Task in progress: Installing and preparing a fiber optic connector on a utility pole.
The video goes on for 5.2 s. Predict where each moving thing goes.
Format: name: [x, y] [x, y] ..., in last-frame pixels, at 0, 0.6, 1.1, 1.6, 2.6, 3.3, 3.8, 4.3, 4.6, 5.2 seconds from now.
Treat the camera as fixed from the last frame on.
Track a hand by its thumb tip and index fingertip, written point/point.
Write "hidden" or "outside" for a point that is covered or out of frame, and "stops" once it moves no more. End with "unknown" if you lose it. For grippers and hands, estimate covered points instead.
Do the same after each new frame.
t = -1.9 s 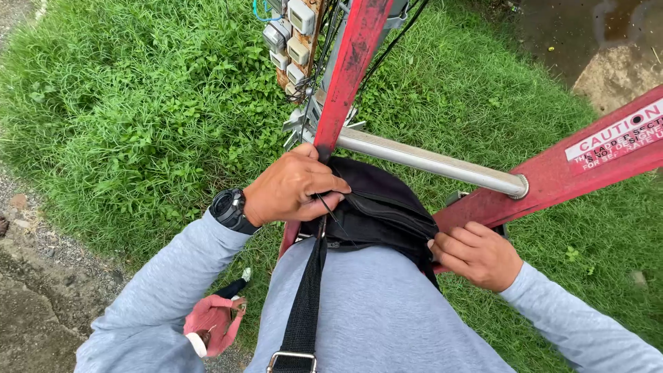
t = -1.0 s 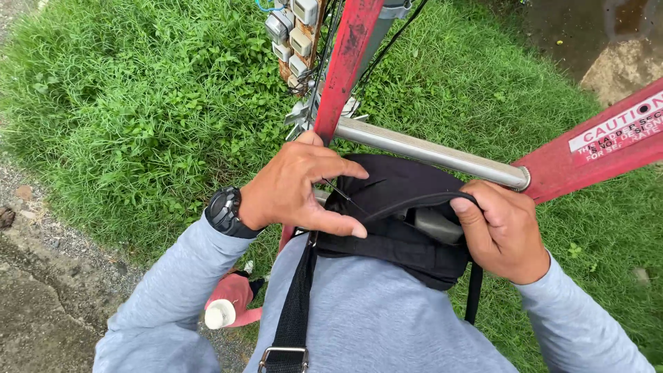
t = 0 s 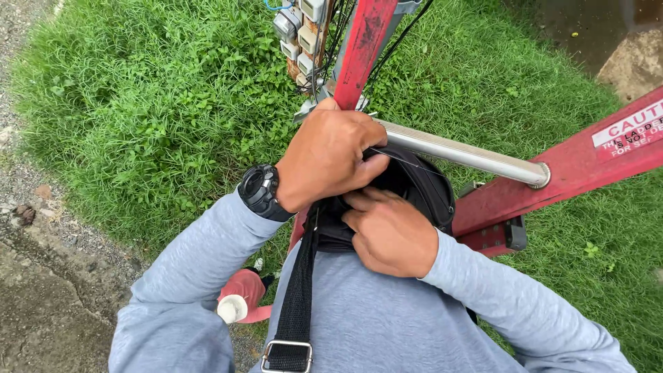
clear plastic connector packet: hidden hidden [398, 220] [379, 100] [351, 116] [337, 105] [341, 105] [325, 125] [331, 120] [336, 111]
thin black fiber optic cable: [385, 153] hidden hidden [297, 99] [306, 105] [324, 125] [298, 116] [273, 107] [267, 105] [276, 111]
small blue connector cap: hidden hidden [395, 228] [390, 114] hidden hidden hidden hidden [318, 103] [322, 101]
left hand: [381, 158]/[376, 143] [382, 166]/[370, 156] [391, 180]/[384, 163] [369, 117]/[367, 110] [346, 107]/[346, 113] [330, 106]/[320, 110] [328, 115]/[320, 120] [296, 97]/[331, 84] [312, 96]/[333, 95] [307, 89]/[331, 86]
right hand: [360, 234]/[350, 220] [352, 206]/[349, 199] [408, 207]/[409, 202] [415, 115]/[409, 90] [355, 119]/[362, 116] [360, 92]/[369, 92] [364, 94]/[362, 86] [353, 121]/[342, 116] [344, 112]/[358, 97] [339, 117]/[333, 102]

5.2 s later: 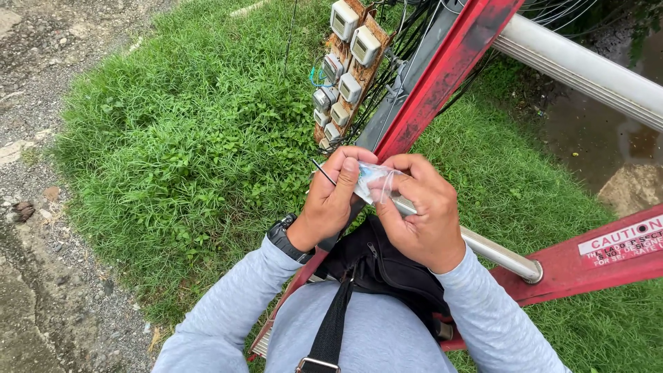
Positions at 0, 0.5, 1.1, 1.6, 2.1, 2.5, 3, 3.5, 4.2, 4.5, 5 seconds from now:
clear plastic connector packet: [375, 183] [372, 178] [344, 193] [317, 175] [213, 139] [306, 186] [304, 196] [299, 195] [306, 202] [301, 204] [283, 212]
thin black fiber optic cable: [323, 172] [335, 172] [310, 161] [275, 145] [330, 127] [314, 125] [290, 149] [319, 135] [315, 157] [323, 161] [316, 196]
small blue connector cap: [366, 173] [369, 174] [382, 163] [323, 132] [203, 100] [313, 154] [318, 160] [312, 161] [317, 171] [314, 175] [301, 183]
left hand: [353, 161]/[372, 161] [362, 161]/[380, 163] [341, 151]/[349, 166] [319, 135]/[333, 141] [182, 108]/[195, 103] [306, 160]/[311, 159] [310, 164]/[318, 162] [310, 168]/[311, 155] [316, 178]/[318, 165] [310, 179]/[310, 170] [300, 191]/[296, 180]
right hand: [379, 190]/[377, 178] [379, 181]/[376, 168] [388, 161]/[387, 156] [339, 169]/[340, 132] [343, 152]/[339, 149] [328, 153]/[320, 135] [316, 161]/[311, 153] [334, 163]/[322, 148] [318, 174]/[319, 166] [332, 173]/[322, 168] [332, 193]/[320, 190]

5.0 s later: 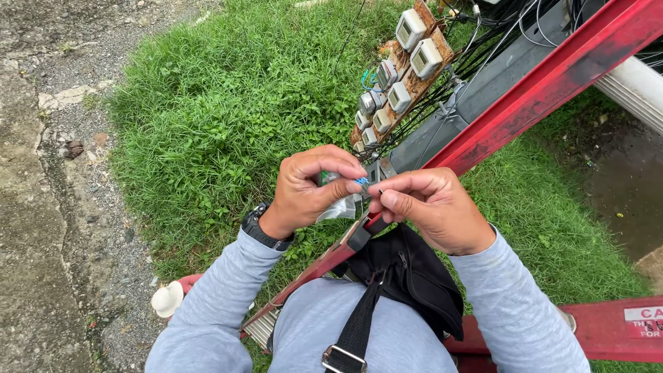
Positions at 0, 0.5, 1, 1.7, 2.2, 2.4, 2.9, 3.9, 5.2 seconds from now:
clear plastic connector packet: [338, 205] [343, 208] [345, 209] [349, 209] stops
small blue connector cap: [362, 181] [370, 187] [373, 188] [377, 188] [378, 188] [379, 186] stops
left hand: [359, 188]/[357, 176] [366, 194]/[365, 183] [369, 195]/[368, 184] [373, 194]/[371, 184] [375, 195]/[373, 185] [376, 194]/[375, 185] stops

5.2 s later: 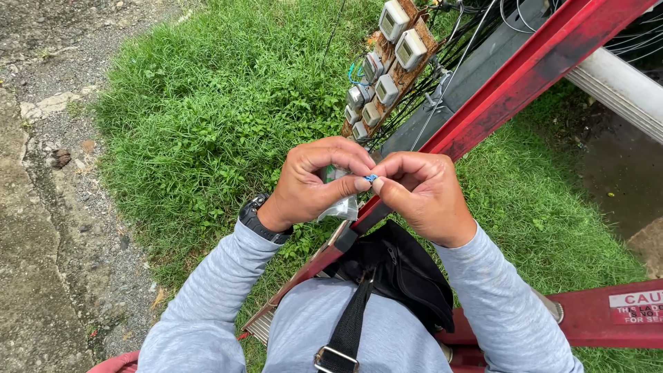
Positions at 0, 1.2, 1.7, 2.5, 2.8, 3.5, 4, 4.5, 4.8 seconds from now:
clear plastic connector packet: [340, 201] [343, 198] [348, 199] [340, 199] [339, 200] [346, 200] [359, 190] [356, 189] [345, 179]
thin black fiber optic cable: hidden hidden hidden [390, 186] hidden hidden hidden [381, 162] [380, 167]
small blue connector cap: [371, 178] [376, 174] [381, 175] [380, 180] [379, 180] [381, 178] [374, 163] stops
left hand: [367, 186]/[366, 177] [372, 180]/[373, 171] [376, 182]/[376, 173] [372, 185]/[375, 176] [374, 189]/[376, 176] [379, 184]/[376, 175] [378, 163]/[372, 155] [374, 160]/[377, 148] [354, 146]/[358, 143]
right hand: [379, 184]/[372, 184] [382, 180]/[379, 180] [385, 180]/[383, 180] [398, 172]/[383, 180] [393, 182]/[385, 185] [385, 181]/[382, 182] [379, 173]/[376, 163] [386, 165]/[379, 161] [385, 168]/[378, 165]

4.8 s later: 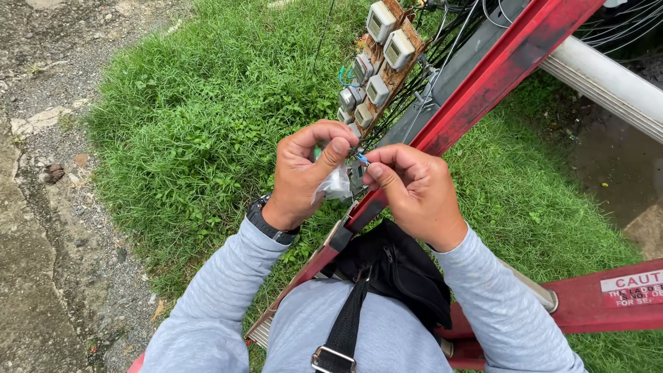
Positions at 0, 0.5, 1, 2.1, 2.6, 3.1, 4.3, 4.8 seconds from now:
clear plastic connector packet: [335, 179] [339, 189] [341, 193] [342, 196] [334, 190] [354, 187] [350, 187] [358, 197]
thin black fiber optic cable: [369, 166] hidden hidden hidden [373, 170] [380, 157] [372, 160] [377, 169]
small blue connector cap: [363, 159] [361, 161] [367, 161] [365, 165] [350, 151] [364, 136] [359, 142] [367, 153]
left hand: [342, 146]/[346, 143] [359, 167]/[360, 157] [363, 168]/[366, 156] [363, 171]/[363, 161] [351, 154]/[353, 147] [361, 138]/[362, 136] [356, 145]/[358, 140] [363, 155]/[370, 151]
right hand: [373, 166]/[367, 164] [367, 171]/[362, 162] [376, 169]/[366, 174] [371, 170]/[367, 172] [411, 195]/[410, 172] [425, 285]/[439, 276] [424, 279]/[424, 282] [433, 290]/[432, 290]

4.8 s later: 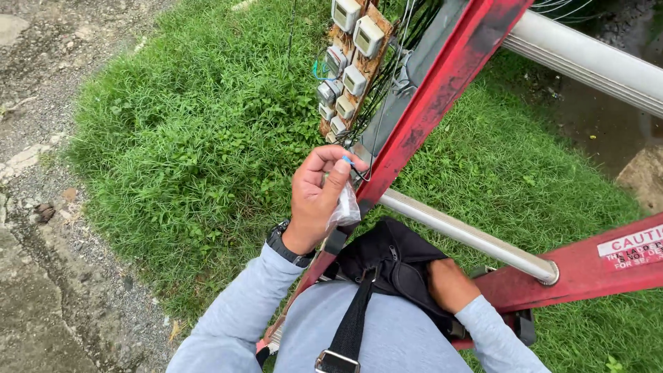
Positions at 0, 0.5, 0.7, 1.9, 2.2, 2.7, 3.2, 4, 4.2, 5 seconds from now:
clear plastic connector packet: [345, 205] [339, 199] [341, 200] [321, 203] [302, 217] [306, 197] [311, 201] [308, 204] [309, 203] [325, 216]
thin black fiber optic cable: [359, 174] [355, 173] [356, 171] [365, 151] [333, 177] [329, 168] [333, 169] [344, 175] [342, 173] hidden
small blue connector cap: [347, 160] [338, 156] [341, 158] [362, 135] [314, 179] hidden hidden hidden hidden hidden
flat blue fiber stripping tool: hidden hidden [440, 224] [344, 174] [339, 198] [307, 149] [311, 152] [320, 165] [321, 163] [335, 172]
left hand: [344, 162]/[350, 157] [335, 159]/[342, 154] [338, 161]/[347, 156] [328, 183]/[313, 160] [337, 194]/[342, 188] [308, 158]/[303, 139] [310, 162]/[306, 140] [323, 172]/[316, 159] [323, 171]/[318, 160] [338, 177]/[332, 167]
right hand: [435, 276]/[434, 277] [454, 280]/[438, 267] [447, 232]/[448, 222] [365, 161]/[370, 159] [345, 176]/[347, 172] [338, 175]/[340, 166] [338, 172]/[340, 167] [333, 177]/[336, 158] [337, 174]/[345, 168] [343, 180]/[346, 176]

